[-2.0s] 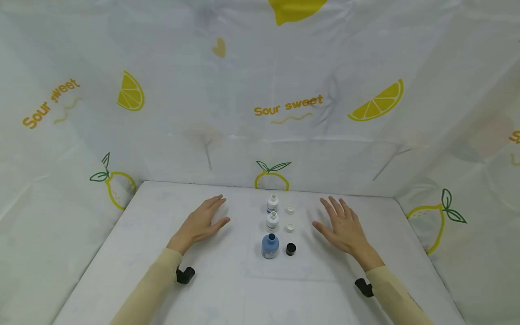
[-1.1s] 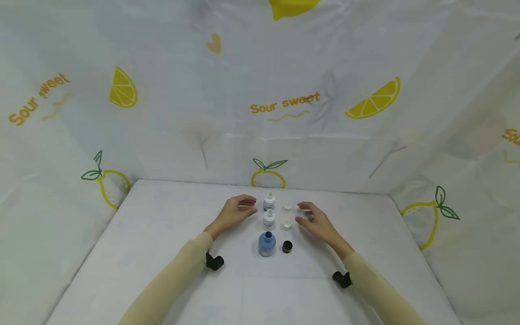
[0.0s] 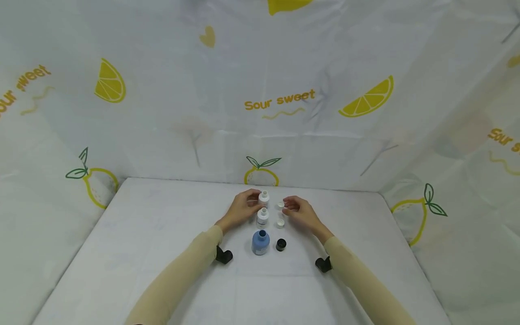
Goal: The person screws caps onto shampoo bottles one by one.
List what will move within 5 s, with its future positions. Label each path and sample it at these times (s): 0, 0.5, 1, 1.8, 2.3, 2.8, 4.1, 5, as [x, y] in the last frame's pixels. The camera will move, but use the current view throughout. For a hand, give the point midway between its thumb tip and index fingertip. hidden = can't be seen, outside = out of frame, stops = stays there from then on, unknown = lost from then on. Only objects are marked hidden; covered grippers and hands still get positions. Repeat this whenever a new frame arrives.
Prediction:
white bottle cap: [280, 206] [280, 206] [280, 206] [282, 204] [281, 193] [275, 190] stops
right hand: [290, 207] [290, 206] [289, 206] [288, 206] [286, 196] [280, 193] [275, 192] [273, 192]

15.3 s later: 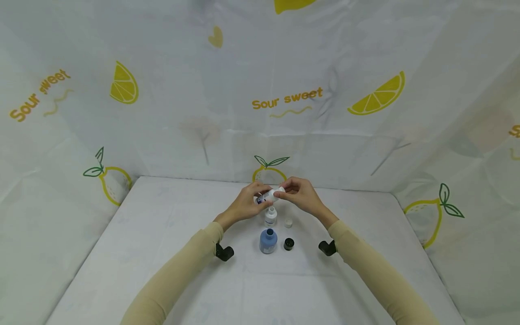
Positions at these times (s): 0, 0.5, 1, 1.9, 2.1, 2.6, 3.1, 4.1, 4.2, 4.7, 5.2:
right hand: [284, 193] [284, 192] [284, 190] [285, 193] [285, 193] [285, 193] [285, 193] [285, 191] [286, 190] [295, 194] [302, 201]

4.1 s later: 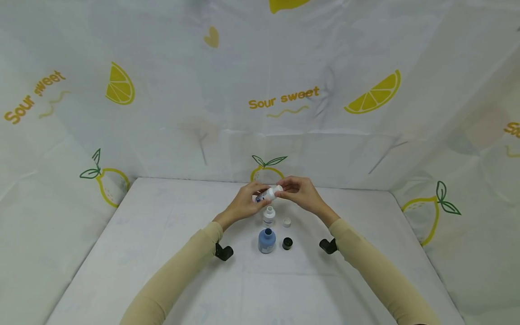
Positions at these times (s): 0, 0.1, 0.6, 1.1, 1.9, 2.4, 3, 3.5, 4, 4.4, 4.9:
left hand: [277, 196] [277, 195] [276, 194] [277, 198] [271, 199] [269, 213] [275, 218] [274, 217] [271, 213] stops
right hand: [283, 190] [283, 190] [293, 194] [300, 201] [301, 202] [300, 203] [302, 210] [300, 218] [294, 223] [292, 224] [292, 218]

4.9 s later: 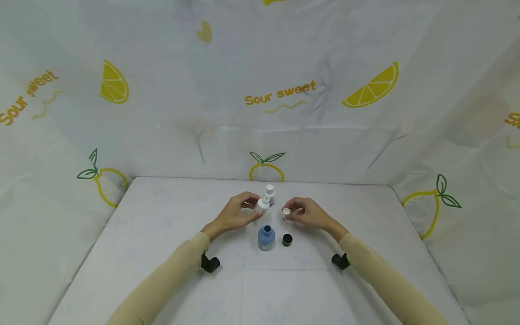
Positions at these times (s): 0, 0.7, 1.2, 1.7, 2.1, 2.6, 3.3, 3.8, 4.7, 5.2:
white bottle cap: [286, 211] [279, 203] [281, 203] [277, 203] stops
right hand: [291, 215] [284, 207] [281, 207] [278, 207] [277, 209] [277, 209] [278, 208] stops

